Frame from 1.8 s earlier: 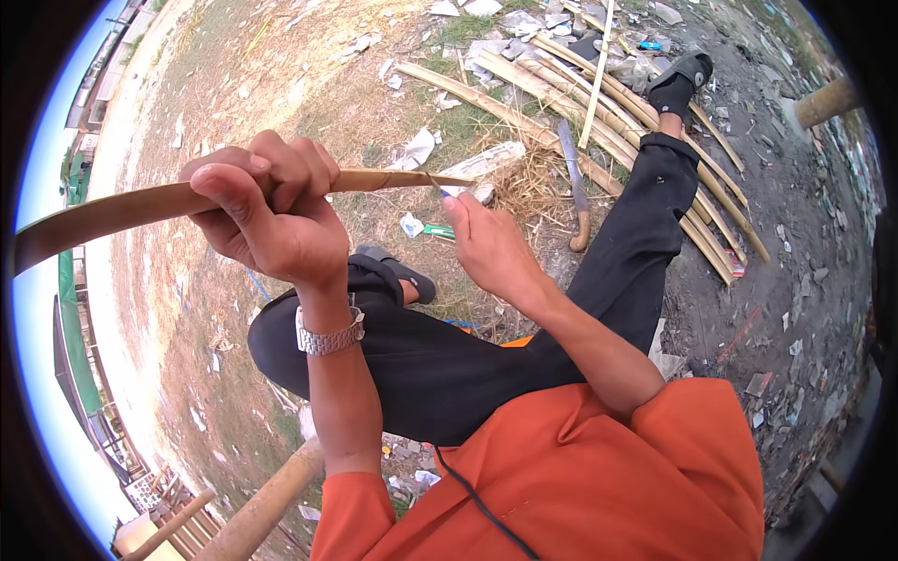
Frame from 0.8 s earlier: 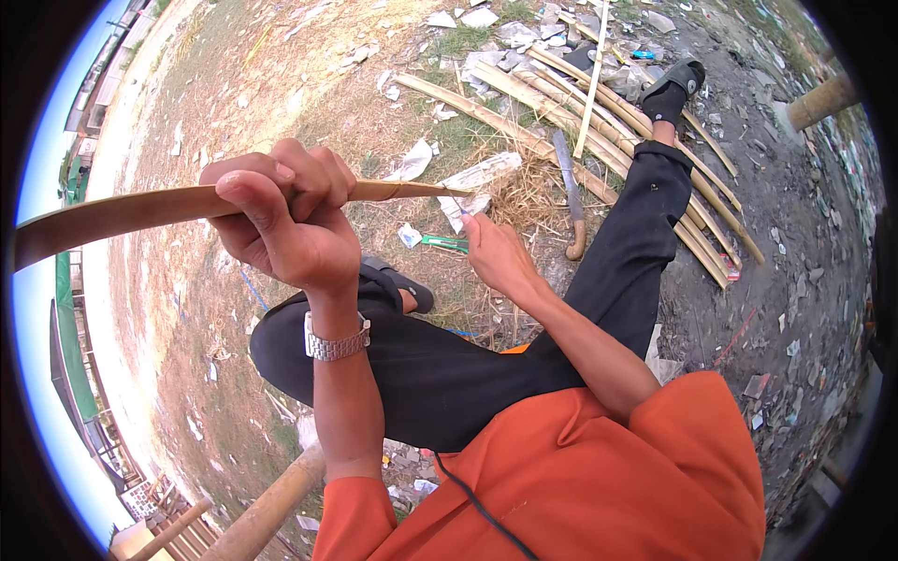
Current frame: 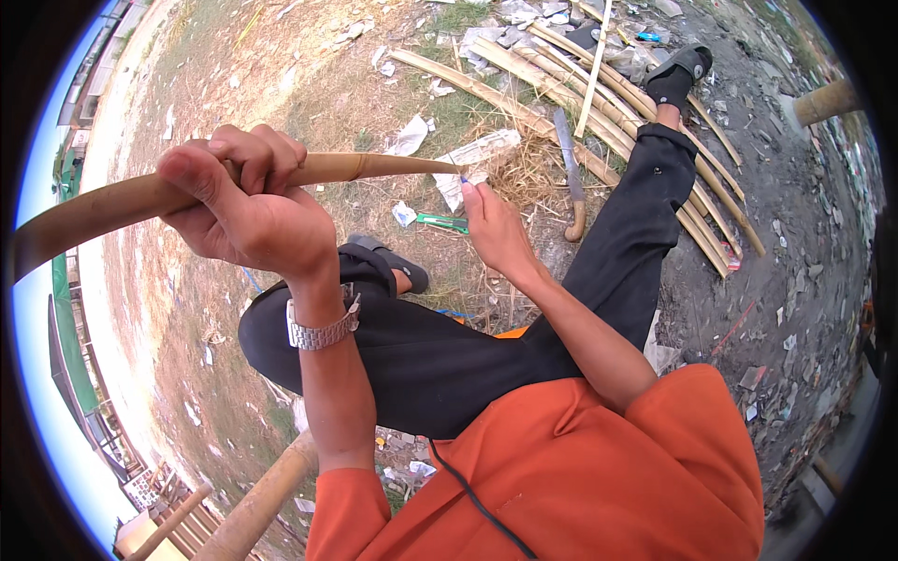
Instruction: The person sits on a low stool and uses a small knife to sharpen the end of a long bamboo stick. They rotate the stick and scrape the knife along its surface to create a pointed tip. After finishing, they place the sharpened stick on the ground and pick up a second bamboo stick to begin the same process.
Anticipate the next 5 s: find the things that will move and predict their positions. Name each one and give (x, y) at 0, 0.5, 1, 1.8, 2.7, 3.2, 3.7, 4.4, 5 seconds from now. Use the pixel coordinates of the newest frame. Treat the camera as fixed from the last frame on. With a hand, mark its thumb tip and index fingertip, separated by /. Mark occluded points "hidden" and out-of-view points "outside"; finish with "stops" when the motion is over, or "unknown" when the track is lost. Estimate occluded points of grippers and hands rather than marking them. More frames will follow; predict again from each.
long split bamboo stick: (326, 167) (334, 167) (336, 169) (345, 164) (345, 165) (330, 164) (319, 155) (315, 156) (309, 144)
small blue-handled knife: (464, 182) (451, 178) (459, 176) (461, 178) (462, 171) (473, 185) (468, 177) (477, 177) (513, 125)
left hand: (161, 170)/(221, 164) (168, 176)/(235, 159) (170, 173)/(238, 176) (173, 173)/(241, 166) (170, 166)/(245, 149) (153, 147)/(222, 133) (158, 154)/(220, 145) (160, 161)/(219, 141) (157, 147)/(222, 128)
right hand: (469, 187)/(474, 210) (451, 183)/(459, 199) (458, 176)/(462, 190) (460, 181)/(465, 194) (463, 175)/(470, 187) (476, 173)/(485, 184) (471, 174)/(476, 187) (478, 183)/(493, 188) (510, 129)/(522, 135)

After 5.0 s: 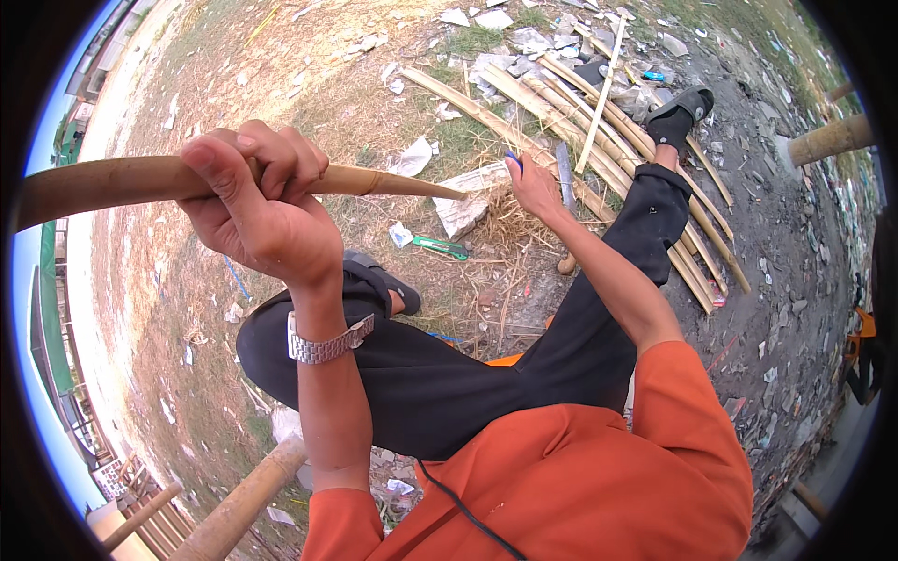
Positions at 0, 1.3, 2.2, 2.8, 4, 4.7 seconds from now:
long split bamboo stick: (342, 180) (362, 201) (380, 193) (377, 187) (362, 181) (364, 224)
small blue-handled knife: (512, 158) (446, 222) (468, 211) (475, 211) (444, 217) (454, 227)
left hand: (181, 160)/(250, 148) (185, 198)/(267, 166) (197, 193)/(274, 162) (199, 196)/(265, 172) (188, 167)/(293, 185) (195, 258)/(305, 264)
right hand: (509, 162)/(520, 168) (451, 230)/(456, 243) (467, 213)/(472, 224) (471, 214)/(481, 217) (443, 234)/(452, 229) (455, 242)/(463, 236)

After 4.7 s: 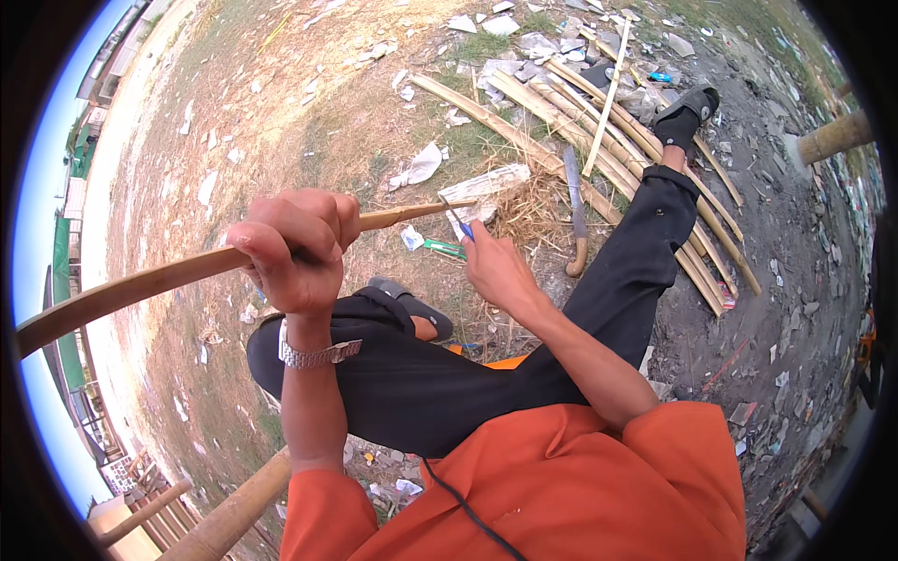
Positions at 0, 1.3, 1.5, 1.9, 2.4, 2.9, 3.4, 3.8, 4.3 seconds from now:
long split bamboo stick: (370, 220) (361, 209) (365, 211) (371, 206) (363, 206) (382, 200) (382, 207) (362, 205) (358, 212)
small blue-handled knife: (464, 227) (456, 218) (456, 219) (471, 213) (465, 211) (481, 209) (480, 210) (480, 197) (456, 211)
left hand: (216, 246)/(316, 256) (210, 203)/(300, 213) (211, 209)/(300, 219) (213, 199)/(305, 214) (208, 204)/(299, 218) (218, 207)/(310, 219) (234, 202)/(327, 216) (223, 185)/(304, 208) (217, 202)/(304, 227)
right hand: (465, 242)/(473, 236) (459, 232)/(467, 231) (459, 233)/(468, 233) (472, 226)/(478, 227) (469, 222)/(476, 222) (481, 218)/(487, 218) (486, 220)/(491, 218) (483, 211)/(488, 211) (463, 225)/(466, 219)

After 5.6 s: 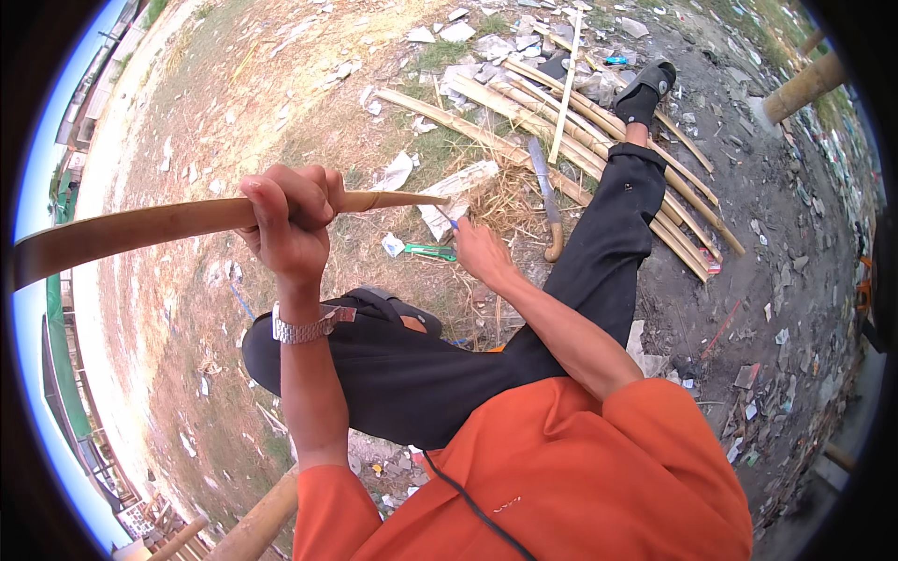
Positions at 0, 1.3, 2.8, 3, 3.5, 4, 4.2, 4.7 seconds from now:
long split bamboo stick: (354, 201) (316, 204) (290, 219) (312, 208) (312, 215) (297, 204) (300, 183) (328, 193)
small blue-handled knife: (452, 222) (429, 201) (457, 201) (455, 205) (449, 202) (450, 198) (485, 186) (447, 201)
left hand: (226, 192)/(298, 213) (214, 177)/(280, 205) (225, 156)/(280, 178) (212, 171)/(295, 194) (225, 168)/(292, 198) (204, 171)/(270, 195) (182, 174)/(252, 188) (198, 178)/(274, 197)
right hand: (457, 236)/(465, 234) (436, 216)/(445, 214) (460, 208)/(468, 213) (456, 213)/(464, 213) (452, 210)/(460, 207) (449, 204)/(452, 209) (466, 195)/(470, 203) (453, 211)/(457, 210)

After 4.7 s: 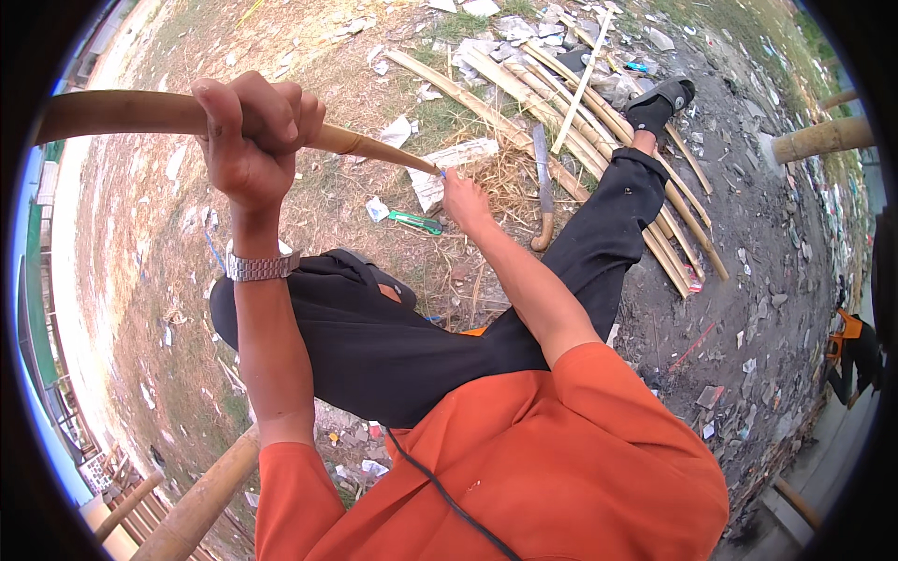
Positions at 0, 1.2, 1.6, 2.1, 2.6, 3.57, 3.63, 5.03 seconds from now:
long split bamboo stick: (333, 139) (320, 128) (307, 128) (327, 141) (339, 140) (339, 148) (337, 147) (356, 154)
small blue-handled knife: (442, 173) (447, 179) (451, 171) (459, 158) (446, 204) (386, 172) (387, 171) (437, 194)
left hand: (188, 102)/(270, 136) (194, 80)/(261, 119) (192, 66)/(253, 98) (167, 112)/(249, 156) (175, 117)/(259, 158) (197, 100)/(276, 135) (195, 106)/(274, 139) (208, 118)/(296, 150)
right hand: (447, 184)/(451, 183) (445, 192)/(451, 188) (459, 188)/(460, 180) (457, 168)/(463, 173) (447, 221)/(453, 211) (393, 204)/(402, 190) (394, 205)/(405, 193) (438, 211)/(447, 207)

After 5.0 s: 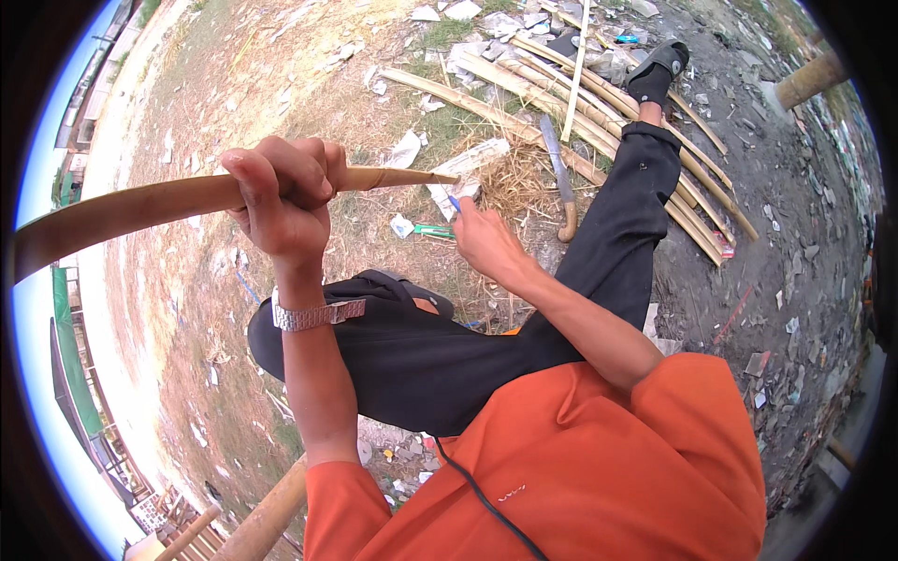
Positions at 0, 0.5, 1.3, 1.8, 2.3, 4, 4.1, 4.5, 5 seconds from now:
long split bamboo stick: (356, 178) (362, 166) (353, 172) (369, 177) (365, 164) (269, 135) (273, 129) (290, 124) (316, 134)
small blue-handled knife: (453, 201) (435, 195) (428, 190) (445, 200) (450, 196) (442, 163) (441, 169) (445, 170) (450, 190)
left hand: (210, 171)/(300, 185) (224, 174)/(312, 191) (214, 174)/(297, 192) (217, 193)/(307, 210) (216, 170)/(305, 192) (228, 55)/(270, 103) (228, 48)/(272, 95) (207, 62)/(263, 105) (192, 112)/(260, 141)
right hand: (458, 217)/(466, 211) (448, 211)/(456, 209) (434, 212)/(443, 204) (452, 224)/(460, 217) (451, 210)/(458, 210) (447, 171)/(451, 189) (449, 174)/(456, 187) (441, 178)/(449, 184) (447, 196)/(458, 204)

